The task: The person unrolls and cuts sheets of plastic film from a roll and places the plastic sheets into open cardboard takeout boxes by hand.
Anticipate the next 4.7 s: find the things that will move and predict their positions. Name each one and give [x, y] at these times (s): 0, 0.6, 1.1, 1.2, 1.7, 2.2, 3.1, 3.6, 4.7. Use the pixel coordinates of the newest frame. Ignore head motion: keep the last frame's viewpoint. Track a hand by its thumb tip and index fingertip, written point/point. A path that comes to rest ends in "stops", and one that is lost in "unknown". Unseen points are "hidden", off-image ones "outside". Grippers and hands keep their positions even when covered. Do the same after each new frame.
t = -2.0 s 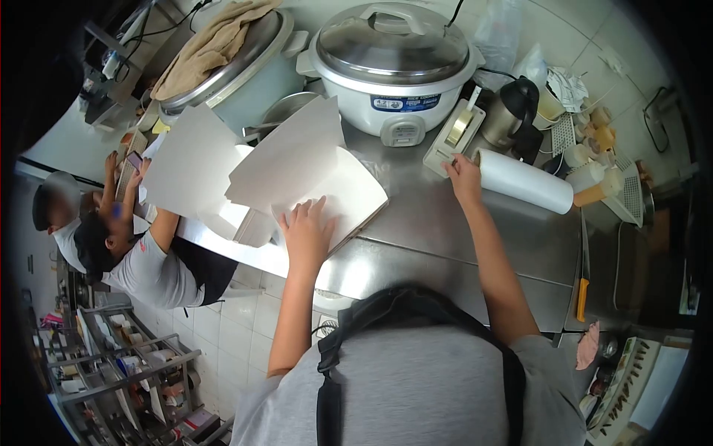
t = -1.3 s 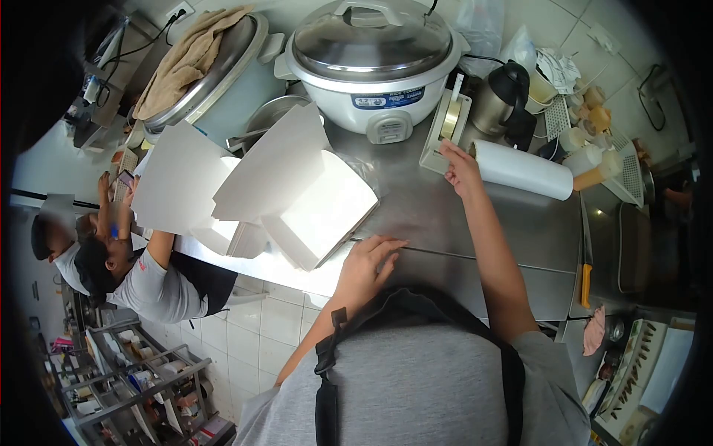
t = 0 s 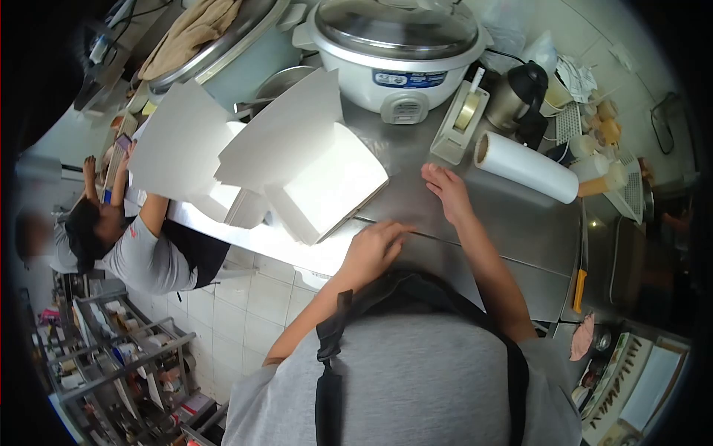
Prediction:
small piece of clear tape: hidden [399, 222] [388, 227] [390, 231] [377, 232] [379, 226] [357, 223] [322, 182] hidden
left hand: [401, 241]/[411, 226] [390, 223]/[389, 216] [374, 230]/[376, 217] [374, 232]/[379, 220] [369, 231]/[367, 218] [370, 240]/[374, 219] [350, 237]/[354, 221] [332, 230]/[320, 206] [403, 220]/[405, 209]
right hand: [433, 165]/[426, 164] [413, 222]/[399, 210] [398, 227]/[385, 214] [396, 228]/[382, 217] [391, 226]/[381, 223] [390, 218]/[386, 224] [366, 227]/[364, 215] [329, 181]/[332, 176] [469, 201]/[472, 187]

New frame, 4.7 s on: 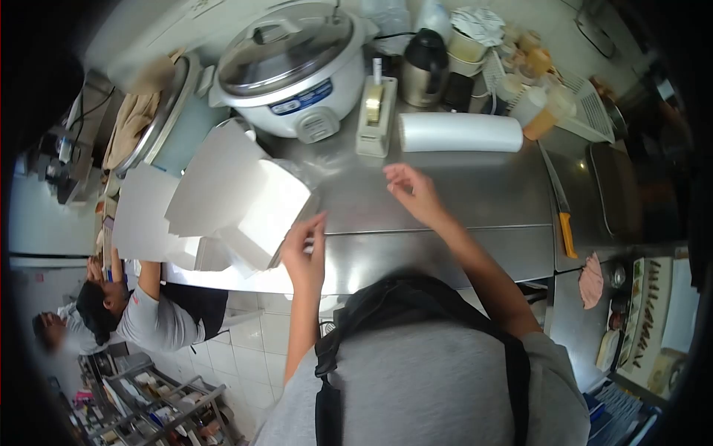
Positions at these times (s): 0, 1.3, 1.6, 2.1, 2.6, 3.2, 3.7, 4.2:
clear plastic sheet: hidden hidden hidden hidden hidden [473, 146] [492, 161] [493, 180]
left hand: [321, 225]/[321, 215] [430, 166]/[432, 139] [438, 162]/[437, 145] [436, 137]/[432, 123] [438, 143]/[436, 139] [434, 151]/[444, 113] [453, 153]/[459, 147] [434, 198]/[437, 189]
right hand: [392, 186]/[390, 172] [501, 164]/[513, 132] [500, 162]/[506, 129] [500, 157]/[503, 128] [487, 159]/[480, 126] [502, 162]/[506, 159] [516, 177]/[522, 176] [535, 200]/[539, 195]

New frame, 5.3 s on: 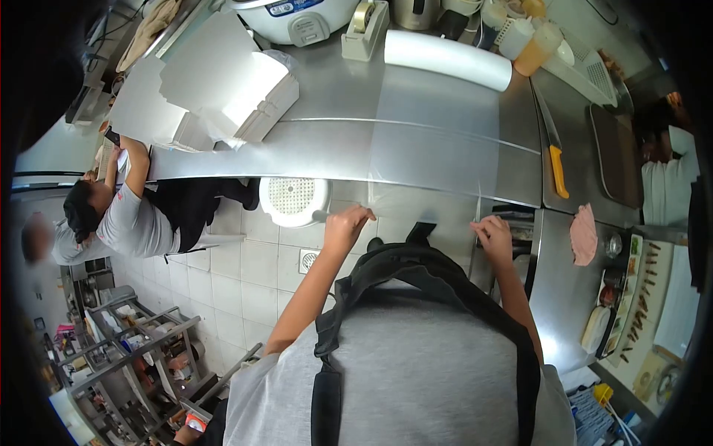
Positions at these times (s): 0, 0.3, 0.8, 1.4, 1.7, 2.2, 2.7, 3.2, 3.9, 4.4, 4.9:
knife with orange handle: [551, 139] [551, 139] [551, 139] [551, 139] [551, 139] [551, 139] [550, 136] [548, 142] [553, 160] [502, 100] [476, 75]
clear plastic sheet: [432, 156] [431, 166] [441, 144] [451, 110] [446, 107] [446, 94] [451, 101] [451, 101] [451, 101] [452, 101] [446, 104]
left hand: [368, 217]/[369, 218] [368, 227]/[378, 219] [371, 199]/[386, 188] [381, 107]/[371, 109] [398, 88]/[379, 87] [393, 87]/[379, 80] [393, 94]/[395, 79] [440, 59]/[447, 30] [409, 48]/[393, 35] [398, 94]/[386, 99] [385, 95]/[383, 97]
right hand: [475, 229]/[476, 227] [469, 242]/[472, 241] [472, 216]/[474, 214] [506, 134]/[497, 131] [458, 80]/[450, 71] [462, 65]/[456, 54] [549, 148]/[559, 133] [547, 149]/[555, 136] [548, 164]/[555, 162] [508, 94]/[511, 94] [483, 71]/[490, 73]

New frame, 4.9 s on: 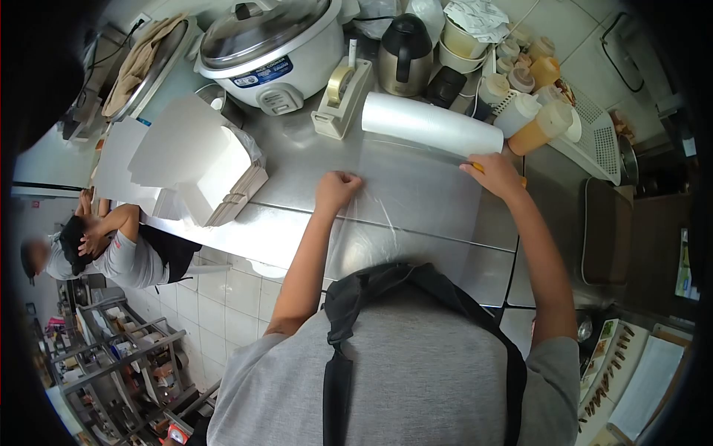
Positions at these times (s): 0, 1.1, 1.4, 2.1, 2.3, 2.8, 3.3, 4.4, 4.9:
knife with orange handle: [459, 162] [446, 148] [442, 147] [459, 153] [485, 165] [552, 218] [541, 260] stops
clear plastic sheet: [413, 210] [414, 205] [413, 206] [412, 212] [412, 214] [413, 219] [425, 226] [413, 240] [329, 218]
left hand: [355, 184]/[353, 184] [359, 187]/[365, 144] [359, 189]/[366, 143] [359, 191]/[364, 142] [361, 191]/[365, 141] [359, 192]/[363, 144] [376, 231]/[369, 188] [351, 241]/[358, 208] [295, 220]/[279, 185]
right hand: [464, 168]/[473, 167] [458, 158]/[464, 154] [454, 159]/[460, 155] [476, 166]/[479, 161] [501, 178]/[502, 171] [563, 232]/[566, 225] [539, 269]/[550, 255] [456, 196]/[466, 192] [409, 160]/[405, 157]

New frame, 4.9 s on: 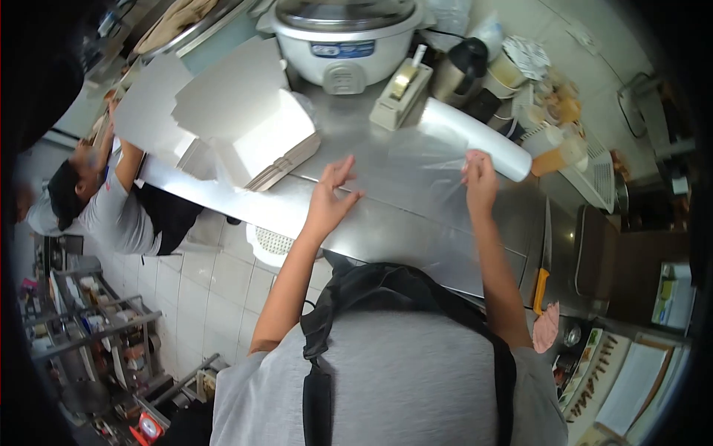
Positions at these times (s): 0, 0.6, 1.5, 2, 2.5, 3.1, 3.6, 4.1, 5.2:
clear plastic sheet: [403, 195] [255, 156] [260, 153] [259, 159] [261, 153] [257, 144] [272, 147] [275, 143] [256, 135]
stack of open white takeout boxes: [251, 120] [251, 120] [251, 120] [251, 120] [251, 120] [240, 113] [258, 116] [266, 119] [243, 110]
stack of open white takeout boxes: [154, 117] [154, 117] [154, 117] [170, 112] [163, 112] stops
left hand: [358, 194]/[353, 155] [184, 144]/[169, 120] [197, 144]/[171, 135] [178, 145]/[164, 136] [199, 143]/[209, 149] [246, 148]/[247, 128] [253, 148]/[253, 125] [248, 152]/[263, 136] [245, 105]/[262, 71]
right hand: [471, 159]/[467, 157] [297, 62]/[296, 54] [300, 88]/[302, 92] [296, 89]/[302, 94] [296, 84]/[304, 87] [261, 128]/[248, 123] [282, 135]/[275, 120] [288, 142]/[285, 120] [293, 116]/[286, 117]

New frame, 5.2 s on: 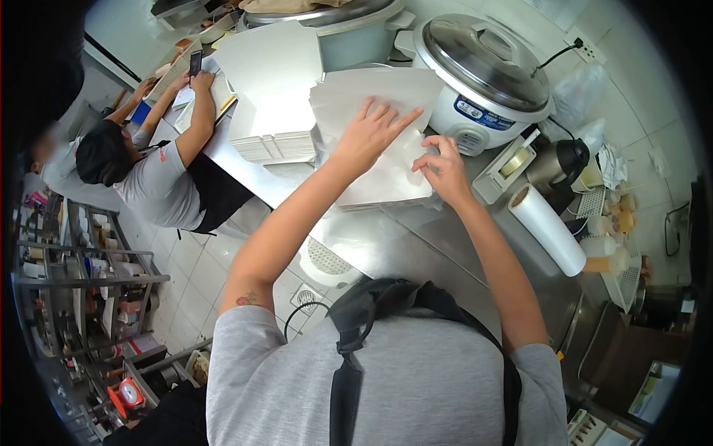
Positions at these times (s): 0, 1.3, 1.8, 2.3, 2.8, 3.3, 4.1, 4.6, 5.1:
clear plastic sheet: [382, 173] [381, 173] [379, 181] [377, 194] [377, 193] [372, 167] stops
left hand: [379, 135]/[416, 110] [374, 180]/[373, 171] [326, 193]/[341, 176] [332, 222]/[351, 207] [323, 200]/[329, 193] [308, 166]/[313, 170] [307, 190]/[304, 193] [304, 190]/[300, 198] [374, 180]/[371, 153]
right hand: [424, 168]/[418, 168] [394, 185]/[386, 180] [444, 200]/[422, 189] [433, 210]/[423, 197] [434, 182]/[434, 182] [438, 162]/[432, 162] [441, 169]/[439, 167] [441, 172]/[442, 168] [382, 175]/[371, 154]

